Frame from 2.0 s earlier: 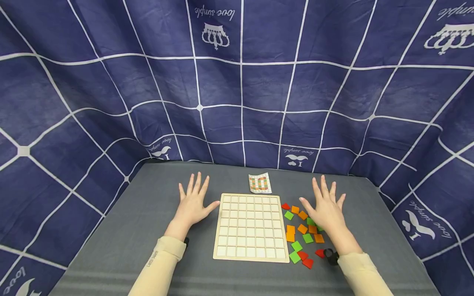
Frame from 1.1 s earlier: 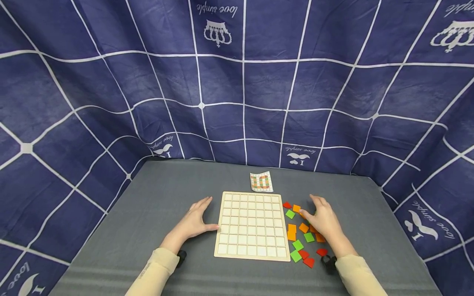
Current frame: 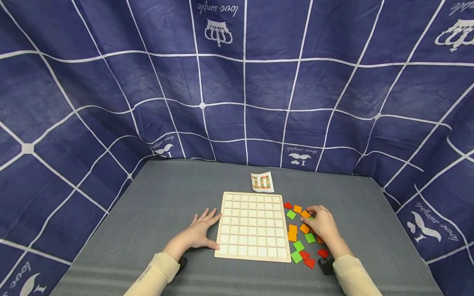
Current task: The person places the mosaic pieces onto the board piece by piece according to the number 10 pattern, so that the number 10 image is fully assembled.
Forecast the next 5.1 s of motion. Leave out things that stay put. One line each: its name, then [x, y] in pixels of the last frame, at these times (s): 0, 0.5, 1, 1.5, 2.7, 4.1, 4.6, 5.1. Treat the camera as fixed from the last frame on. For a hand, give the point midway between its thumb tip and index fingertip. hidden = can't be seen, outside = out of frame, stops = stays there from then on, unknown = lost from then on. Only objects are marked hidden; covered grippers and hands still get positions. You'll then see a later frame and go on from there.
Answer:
orange square mosaic tile: [305, 215] [307, 212] [290, 203] [245, 194] [228, 204] stops
right hand: [303, 218] [305, 218] [288, 207] [243, 198] [224, 207] [323, 215] [324, 218] [322, 219]

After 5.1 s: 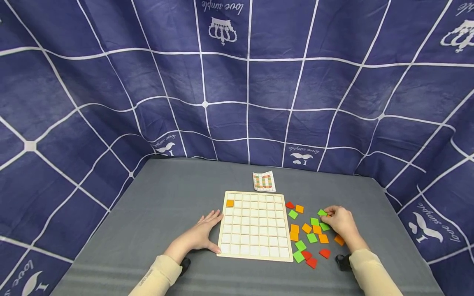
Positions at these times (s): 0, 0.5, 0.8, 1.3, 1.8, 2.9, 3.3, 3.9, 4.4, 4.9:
green square mosaic tile: [322, 213] [317, 207] [302, 198] [266, 190] [241, 200] [238, 203] stops
right hand: [324, 219] [317, 212] [302, 203] [263, 195] [237, 205] [238, 203] [270, 194] [329, 213] [331, 225] [331, 226]

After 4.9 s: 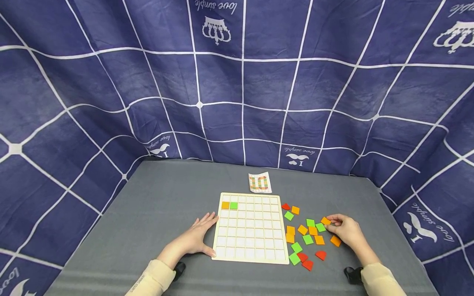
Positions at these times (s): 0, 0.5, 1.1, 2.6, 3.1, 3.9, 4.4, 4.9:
orange square mosaic tile: [325, 221] [323, 212] [273, 197] [232, 213] stops
right hand: [327, 227] [324, 218] [271, 202] [229, 218] [245, 200] [322, 218] [320, 230] [318, 232]

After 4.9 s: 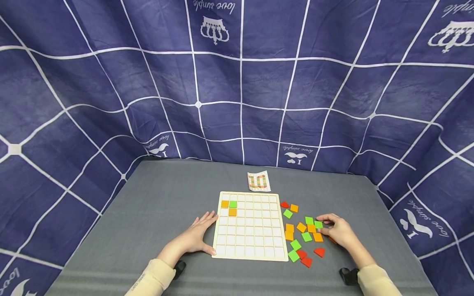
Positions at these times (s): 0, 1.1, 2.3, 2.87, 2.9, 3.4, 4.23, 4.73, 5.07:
green square mosaic tile: [318, 224] [289, 206] [234, 217] stops
right hand: [317, 229] [287, 209] [229, 221] [227, 223] [227, 223] [227, 224] [256, 205] [288, 200] [294, 208]

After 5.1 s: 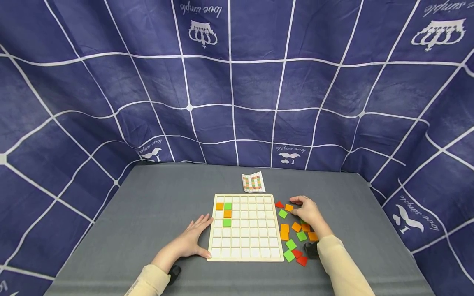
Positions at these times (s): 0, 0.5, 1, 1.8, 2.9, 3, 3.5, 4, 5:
orange square mosaic tile: [289, 208] [289, 208] [291, 208] [277, 203] [228, 229] stops
right hand: [288, 208] [286, 211] [289, 212] [274, 206] [222, 234] [222, 235] [220, 235] [220, 233] [278, 208]

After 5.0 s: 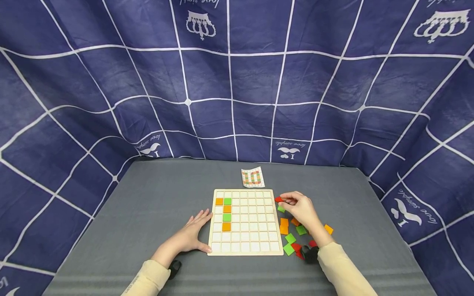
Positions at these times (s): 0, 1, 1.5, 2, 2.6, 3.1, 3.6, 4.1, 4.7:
green square mosaic tile: hidden [303, 214] [303, 214] [303, 213] [303, 213] [302, 208] [265, 209] [230, 229] [226, 235]
right hand: [277, 203] [318, 216] [307, 214] [305, 216] [304, 217] [302, 213] [263, 214] [227, 233] [222, 239]

